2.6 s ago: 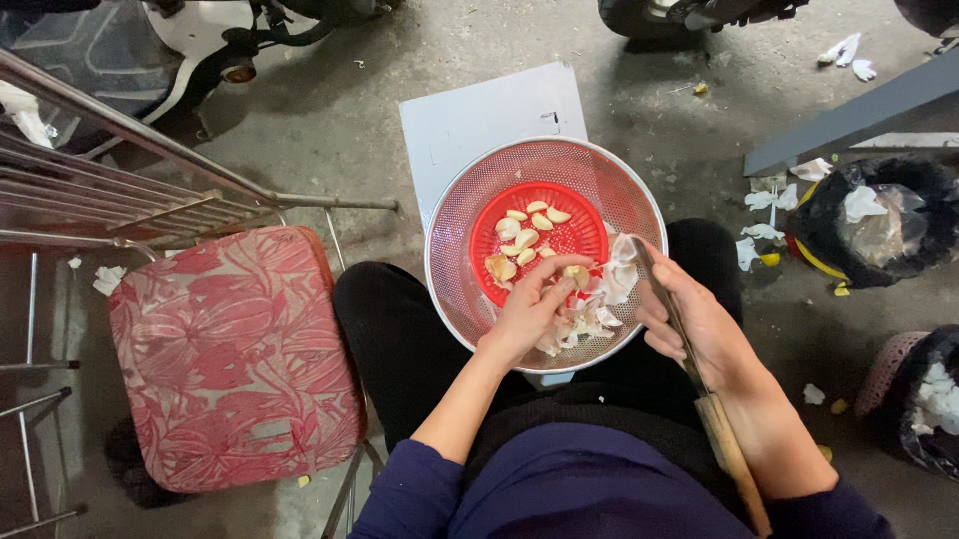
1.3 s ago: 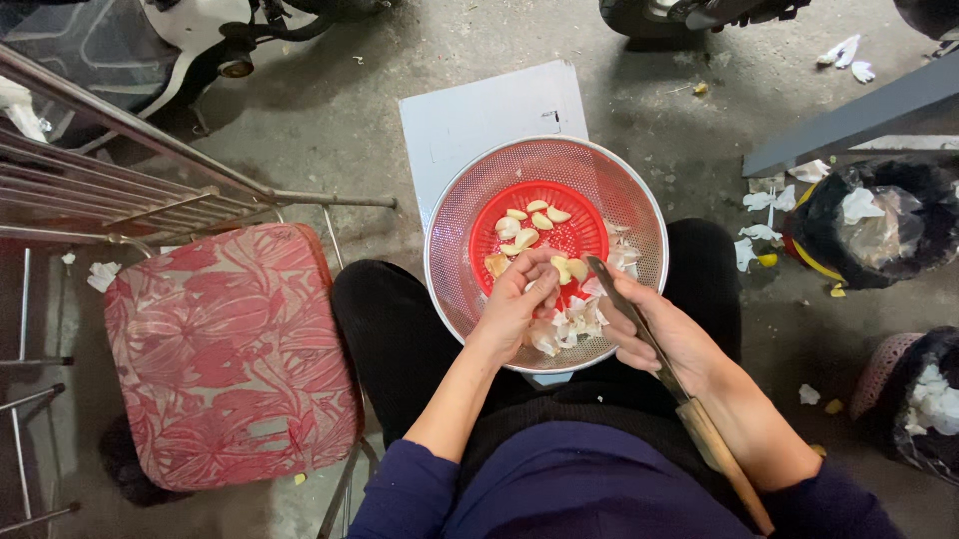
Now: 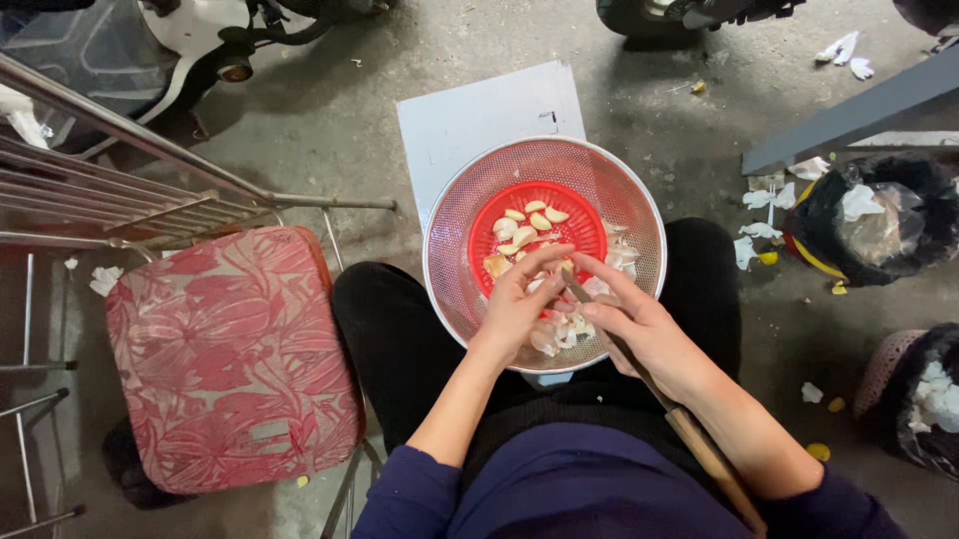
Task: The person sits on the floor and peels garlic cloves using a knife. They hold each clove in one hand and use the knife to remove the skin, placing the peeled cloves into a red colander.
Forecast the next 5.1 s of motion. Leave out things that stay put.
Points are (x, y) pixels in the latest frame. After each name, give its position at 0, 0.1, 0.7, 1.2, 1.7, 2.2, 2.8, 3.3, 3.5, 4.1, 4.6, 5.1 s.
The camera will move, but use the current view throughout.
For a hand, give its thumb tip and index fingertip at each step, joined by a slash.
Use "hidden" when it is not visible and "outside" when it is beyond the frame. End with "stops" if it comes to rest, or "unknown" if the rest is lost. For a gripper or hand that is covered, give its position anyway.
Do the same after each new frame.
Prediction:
wooden-handled knife: (665, 403) (665, 403) (662, 403) (664, 401) (679, 399) (684, 400) (688, 386) (686, 391) (685, 391) (686, 394) (694, 391) (676, 396)
garlic clove: (565, 268) (565, 266) (565, 272) (570, 284) (582, 275) (586, 277) (584, 262) (598, 261) (596, 262) (593, 260) (581, 257) (584, 258)
left hand: (564, 276)/(569, 244) (561, 275)/(558, 255) (563, 277)/(558, 262) (569, 284)/(561, 273) (581, 281)/(578, 262) (581, 284)/(586, 266) (579, 276)/(579, 258) (595, 271)/(594, 256) (594, 272)/(593, 257) (595, 267)/(595, 245) (579, 263)/(581, 245) (575, 262)/(580, 252)
right hand: (592, 306)/(582, 258) (590, 305)/(581, 259) (586, 300)/(580, 265) (583, 294)/(577, 269) (608, 291)/(595, 278) (618, 289)/(603, 272) (633, 272)/(623, 235) (623, 277)/(603, 243) (624, 277)/(601, 244) (622, 281)/(604, 247) (638, 274)/(633, 233) (609, 290)/(592, 251)

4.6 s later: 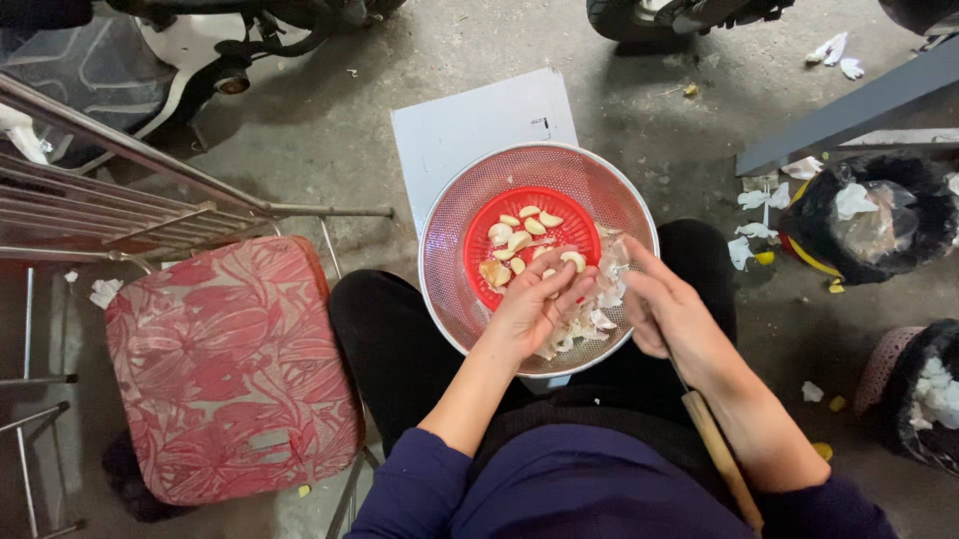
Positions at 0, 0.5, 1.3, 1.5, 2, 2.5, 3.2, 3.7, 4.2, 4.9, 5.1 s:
wooden-handled knife: (688, 391) (670, 396) (667, 397) (669, 395) (695, 379) (669, 398) (680, 394) (692, 377) (678, 395) (694, 384) (692, 386)
garlic clove: (574, 260) (578, 262) (580, 261) (580, 262) (580, 267) (580, 263) (583, 264) (574, 268) (578, 271) (549, 257) (549, 257)
left hand: (572, 267)/(574, 249) (569, 265)/(573, 256) (570, 264)/(568, 264) (572, 265)/(570, 267) (574, 274)/(577, 260) (569, 268)/(575, 260) (574, 270)/(578, 264) (570, 276)/(564, 260) (577, 278)/(569, 254) (536, 251)/(538, 245) (540, 241)/(541, 239)
right hand: (630, 276)/(624, 236) (602, 293)/(584, 255) (596, 299)/(589, 258) (599, 298)/(592, 259) (642, 263)/(631, 235) (600, 293)/(601, 243) (609, 289)/(598, 255) (637, 260)/(627, 231) (608, 285)/(588, 258) (637, 268)/(628, 234) (635, 270)/(624, 239)

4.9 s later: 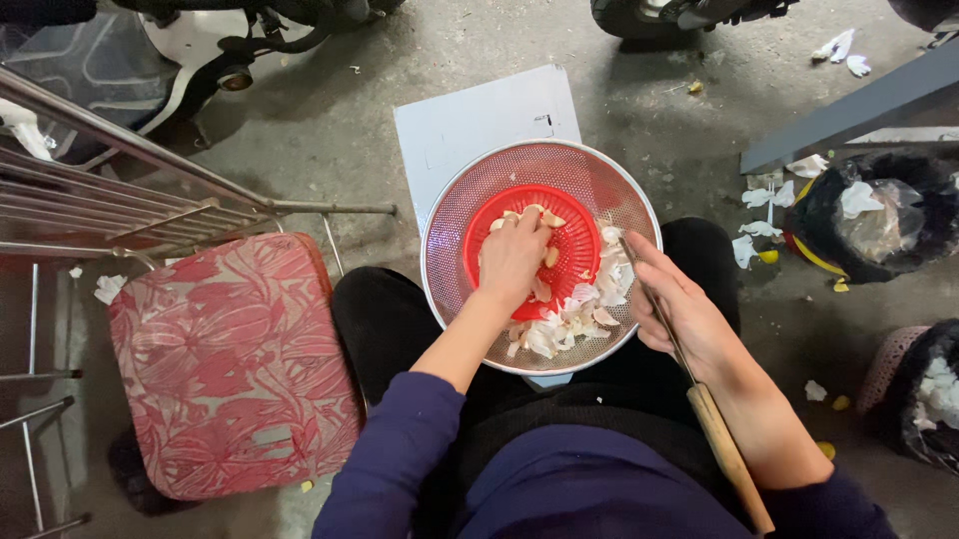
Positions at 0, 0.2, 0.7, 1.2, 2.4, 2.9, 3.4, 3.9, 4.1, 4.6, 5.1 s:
wooden-handled knife: (695, 385) (693, 386) (691, 383) (691, 393) (666, 418) (669, 413) (669, 400) (637, 410) (640, 407) stops
garlic clove: hidden hidden hidden hidden hidden hidden (490, 241) (510, 273) (533, 281) (536, 270) (541, 265)
left hand: (537, 250)/(540, 244) (542, 240)/(543, 237) (521, 333)/(538, 336) (541, 287)/(550, 287) (517, 326)/(530, 284) (485, 285)/(484, 277) (505, 280)/(493, 248) (517, 280)/(513, 253) (537, 293)/(527, 269) (540, 285)/(520, 252) (541, 282)/(547, 263)
right hand: (639, 267)/(630, 233) (637, 270)/(626, 238) (632, 267)/(620, 236) (633, 273)/(618, 247) (577, 298)/(591, 339) (584, 291)/(592, 328) (591, 290)/(572, 284) (542, 312)/(540, 263) (545, 313)/(543, 262) (545, 316)/(543, 260) (542, 321)/(537, 261)

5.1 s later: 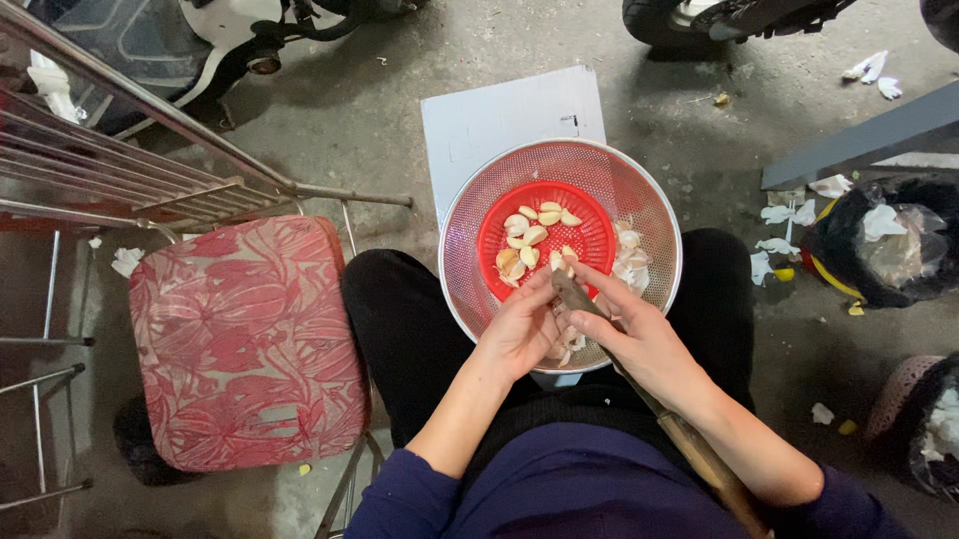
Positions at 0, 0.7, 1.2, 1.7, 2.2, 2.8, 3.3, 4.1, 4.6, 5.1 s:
wooden-handled knife: (661, 412) (663, 413) (662, 413) (669, 404) (704, 390) (694, 409) (700, 410) (722, 402) (702, 407) (708, 400)
garlic clove: (559, 264) (563, 262) (561, 263) (564, 263) (584, 274) (596, 270) (597, 278) (585, 270) (604, 272) (576, 271)
left hand: (558, 280)/(565, 262) (549, 266)/(556, 258) (559, 258)/(566, 273) (563, 253)/(566, 270) (578, 274)/(589, 260) (600, 281)/(594, 264) (590, 284)/(591, 271) (583, 278)/(577, 258) (606, 288)/(599, 262) (570, 272)/(566, 255)
right hand: (560, 317)/(559, 258) (563, 313)/(562, 257) (566, 315)/(564, 260) (591, 301)/(576, 265) (654, 251)/(635, 278) (625, 292)/(605, 262) (637, 291)/(606, 286) (676, 270)/(646, 257) (641, 289)/(622, 263) (656, 282)/(642, 261)

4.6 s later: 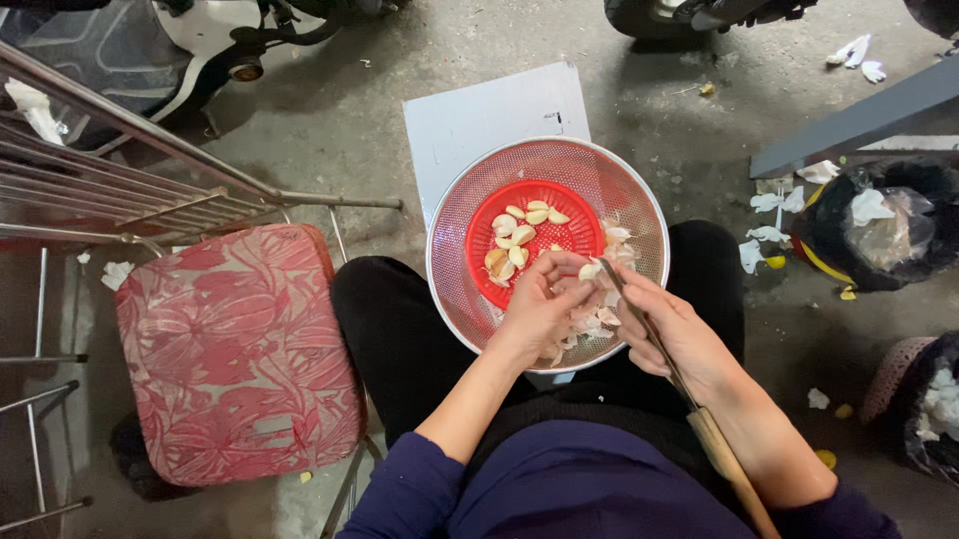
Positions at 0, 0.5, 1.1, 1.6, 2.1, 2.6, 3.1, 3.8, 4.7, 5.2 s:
wooden-handled knife: (691, 403) (697, 395) (691, 399) (683, 396) (677, 404) (653, 391) (647, 382) (646, 380) (660, 382) (693, 397)
garlic clove: (589, 271) (562, 270) (522, 292) stops
plump garlic clove: (505, 225) (505, 225) (510, 229) (515, 233) (564, 249) (569, 258) (572, 262) (577, 268) (591, 277) (612, 280)
left hand: (593, 286)/(584, 261) (556, 272)/(552, 255) (512, 278)/(518, 216) (520, 241)/(510, 222) (555, 256)/(557, 242) (571, 265)/(571, 246) (576, 273)/(573, 254) (582, 282)/(569, 272) (591, 280)/(584, 271) (606, 281)/(611, 267)
right hand: (626, 287)/(606, 261) (641, 278)/(627, 258) (636, 285)/(623, 263) (625, 289)/(616, 264) (608, 295)/(613, 248) (560, 308)/(568, 242) (566, 306)/(575, 242) (568, 300)/(573, 257) (594, 285)/(595, 263) (637, 283)/(624, 280)

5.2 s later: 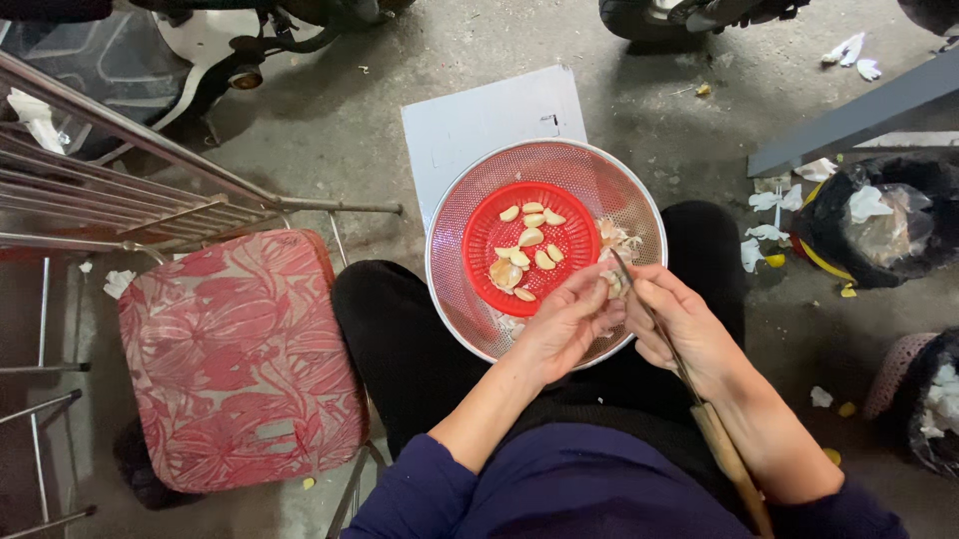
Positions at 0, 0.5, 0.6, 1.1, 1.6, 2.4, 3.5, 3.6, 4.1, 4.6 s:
wooden-handled knife: (694, 395) (700, 392) (712, 388) (690, 396) (691, 397) (690, 390) (652, 376) stops
plump garlic clove: (611, 280) (595, 271) (588, 271) (588, 267) (590, 267) (580, 265) (558, 252) (561, 253) stops
left hand: (605, 281)/(611, 267) (595, 274)/(597, 256) (585, 271)/(590, 254) (592, 272)/(583, 254) (593, 274)/(581, 261) (575, 268)/(573, 248) (563, 262)/(560, 243) (563, 261)/(560, 244) (559, 263)/(560, 247) (565, 264)/(562, 256)
right hand: (636, 282)/(623, 280) (648, 268)/(625, 271) (670, 250)/(647, 254) (626, 279)/(605, 253) (625, 278)/(598, 253) (628, 263)/(594, 268) (575, 279)/(577, 232) (564, 290)/(565, 233) (570, 295)/(570, 237) (563, 297)/(565, 241)

